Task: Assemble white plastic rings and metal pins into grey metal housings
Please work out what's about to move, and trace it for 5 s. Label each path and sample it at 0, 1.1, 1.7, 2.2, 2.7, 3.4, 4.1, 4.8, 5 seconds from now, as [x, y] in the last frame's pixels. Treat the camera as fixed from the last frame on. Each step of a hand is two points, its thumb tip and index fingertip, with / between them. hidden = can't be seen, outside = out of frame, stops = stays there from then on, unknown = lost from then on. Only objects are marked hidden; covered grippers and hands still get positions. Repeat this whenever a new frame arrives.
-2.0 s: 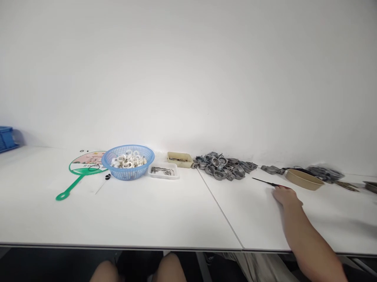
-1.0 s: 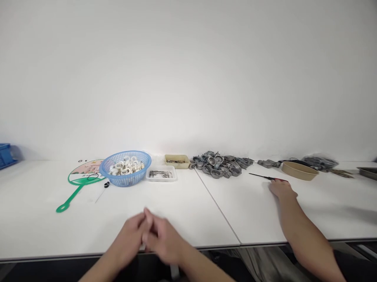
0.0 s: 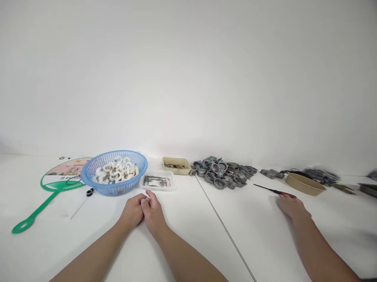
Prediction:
left hand: [148, 200]/[147, 207] [144, 207]/[147, 206] [144, 209]/[147, 206] stops
right hand: [161, 199]/[163, 189] [142, 200]/[142, 193] [142, 201]/[141, 194] [143, 201]/[142, 193] [143, 198]/[142, 194] [142, 201]/[141, 193] [142, 198]/[142, 194] [142, 201]/[142, 193] [140, 202]/[140, 193]

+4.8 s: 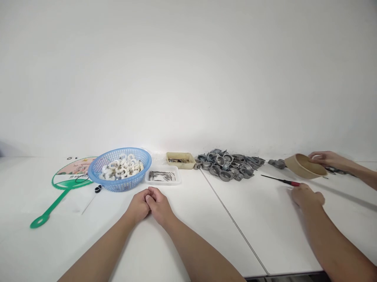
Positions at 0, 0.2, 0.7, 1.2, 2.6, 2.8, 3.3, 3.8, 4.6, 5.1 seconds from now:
left hand: [150, 203]/[156, 198] [150, 204]/[156, 199] [152, 204]/[157, 200] [156, 198]/[158, 194] [153, 196]/[157, 191] [153, 197]/[156, 191] [152, 195]/[157, 190] [152, 197]/[156, 192] [153, 200]/[156, 196] [153, 200]/[156, 195]
right hand: [149, 196]/[148, 188] [147, 196]/[146, 188] [278, 165]/[263, 169] [154, 187]/[154, 183] [146, 185]/[147, 180] [146, 185]/[147, 180] [146, 185]/[147, 179] [146, 187]/[148, 181] [148, 192]/[147, 185] [147, 192]/[146, 184]

